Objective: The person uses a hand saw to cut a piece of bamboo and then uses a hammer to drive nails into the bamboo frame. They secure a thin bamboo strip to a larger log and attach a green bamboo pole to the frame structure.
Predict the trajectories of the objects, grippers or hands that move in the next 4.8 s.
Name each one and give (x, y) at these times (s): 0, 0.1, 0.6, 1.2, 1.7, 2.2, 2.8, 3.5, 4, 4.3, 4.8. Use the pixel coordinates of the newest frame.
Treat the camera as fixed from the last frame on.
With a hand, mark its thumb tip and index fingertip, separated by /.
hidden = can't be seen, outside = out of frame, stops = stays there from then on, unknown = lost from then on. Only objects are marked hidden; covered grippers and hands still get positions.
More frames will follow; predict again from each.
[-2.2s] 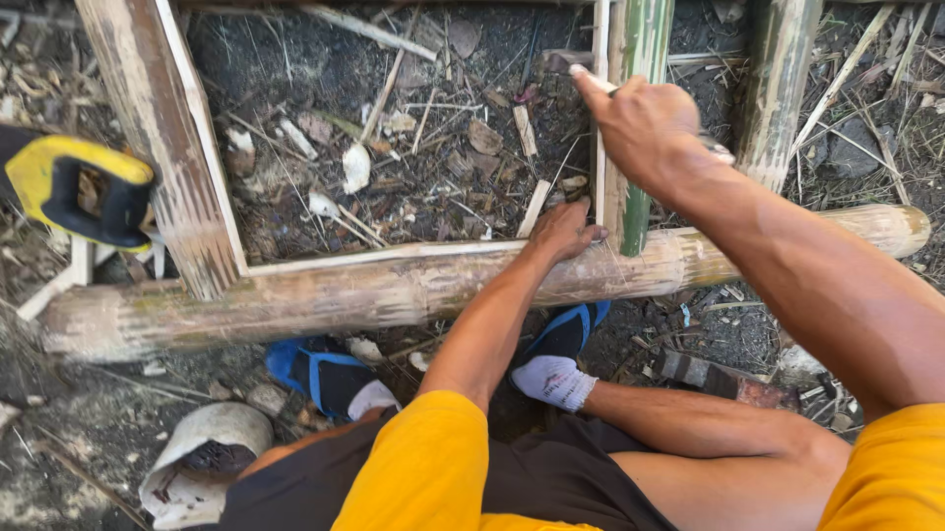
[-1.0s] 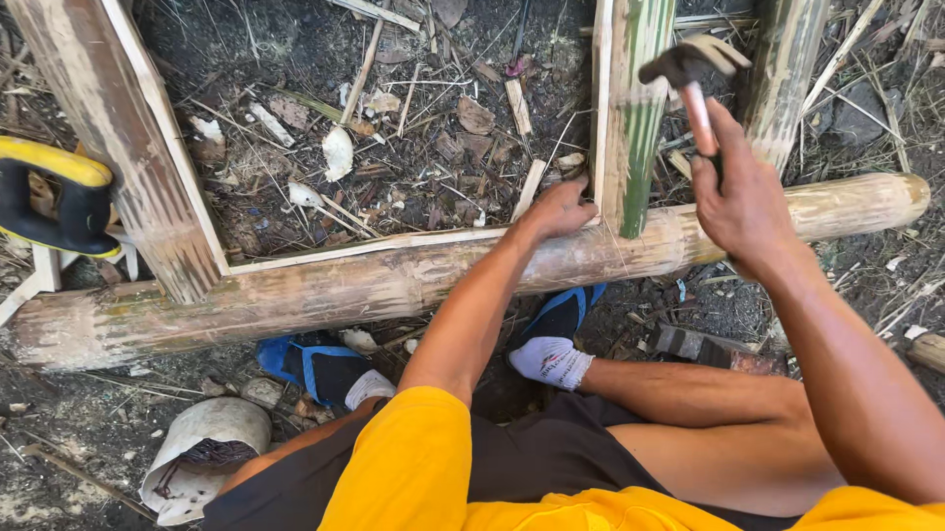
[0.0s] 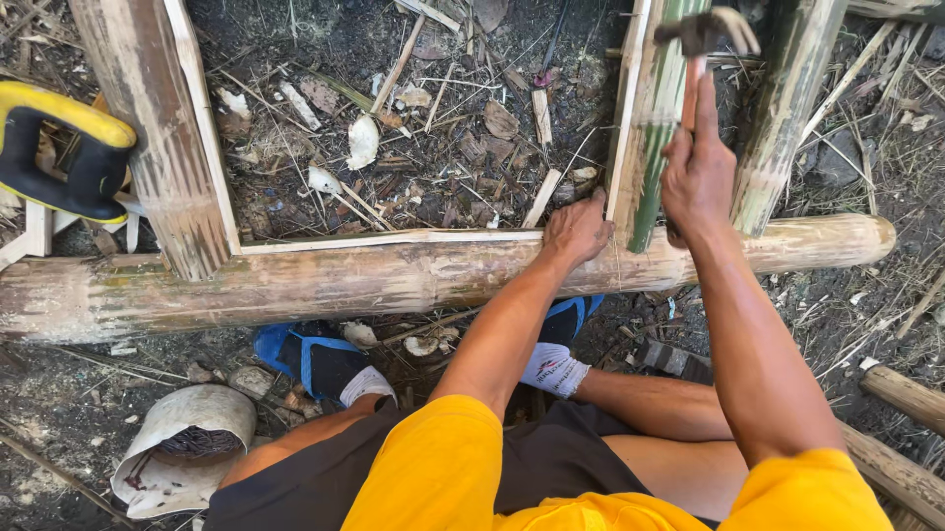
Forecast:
claw hammer: (692, 91) (680, 65) (684, 48) (675, 41) (670, 26) (608, 168) (474, 223) (522, 183) (506, 190) (554, 168) (599, 258)
left hand: (607, 225)/(594, 192) (606, 224)/(593, 194) (608, 227)/(597, 202) (607, 224)/(596, 202) (607, 226)/(594, 203) (611, 223)/(599, 202) (611, 221)/(599, 207) (611, 220)/(598, 213) (612, 198)/(615, 192) (616, 216)/(608, 191) (490, 235)/(469, 203)
right hand: (677, 129)/(704, 75) (675, 100)/(702, 44) (682, 87)/(707, 24) (666, 91)/(690, 20) (661, 75)/(690, 11) (642, 204)/(587, 157) (515, 252)/(455, 226) (554, 217)/(499, 172) (560, 214)/(495, 185) (591, 208)/(546, 163) (613, 294)/(580, 238)

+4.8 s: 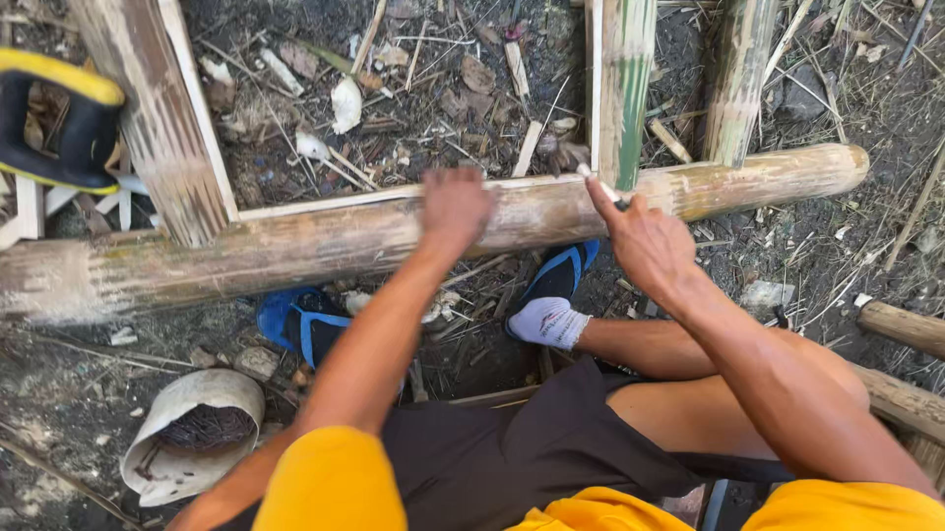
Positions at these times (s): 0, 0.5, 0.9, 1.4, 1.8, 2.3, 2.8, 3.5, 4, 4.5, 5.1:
claw hammer: (605, 189) (563, 196) (555, 194) (488, 200) (525, 209) (591, 162) (622, 26) (536, 45) outside outside (553, 31)
left hand: (496, 192)/(472, 168) (400, 203)/(388, 183) (399, 204)/(386, 185) (402, 204)/(385, 184) (403, 204)/(389, 180) (409, 174)/(398, 164) (646, 67)/(595, 43) (684, 52)/(636, 42) (675, 53)/(630, 46) (660, 58)/(623, 53) (559, 93)/(555, 73)
right hand: (621, 223)/(585, 172) (572, 209)/(534, 170) (560, 203)/(530, 165) (533, 234)/(480, 198) (563, 223)/(503, 200) (613, 190)/(576, 149) (650, 74)/(606, 2) (577, 70)/(508, 48) (643, 13)/outside (615, 25)/outside (584, 96)/(544, 14)

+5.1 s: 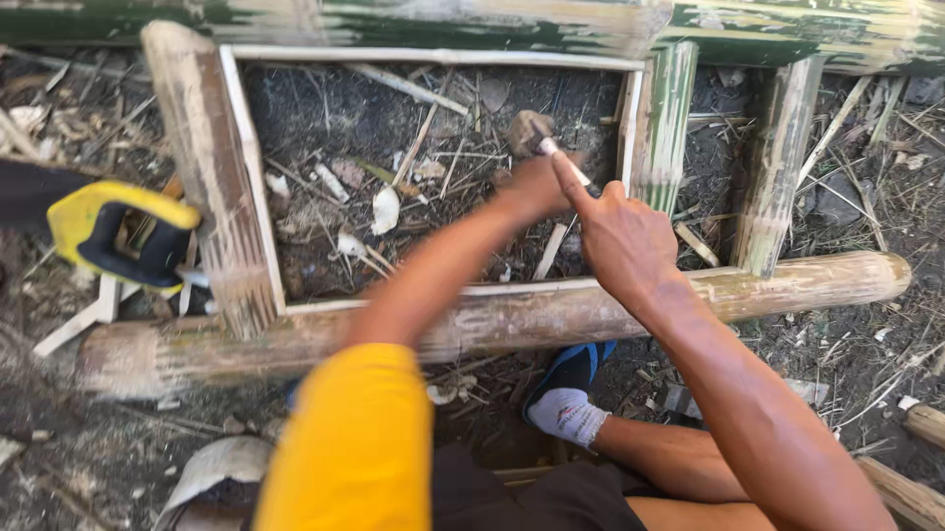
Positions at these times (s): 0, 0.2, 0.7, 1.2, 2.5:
claw hammer: (569, 167) (534, 200) (460, 323) (508, 328) (680, 130)
left hand: (577, 191)/(573, 170) (318, 267)/(299, 267) (231, 475)/(222, 478) (221, 484)/(213, 476) (649, 90)/(651, 80)
right hand: (597, 222)/(560, 153) (571, 259)/(537, 193) (477, 360)/(463, 315) (519, 368)/(517, 323) (710, 170)/(669, 120)

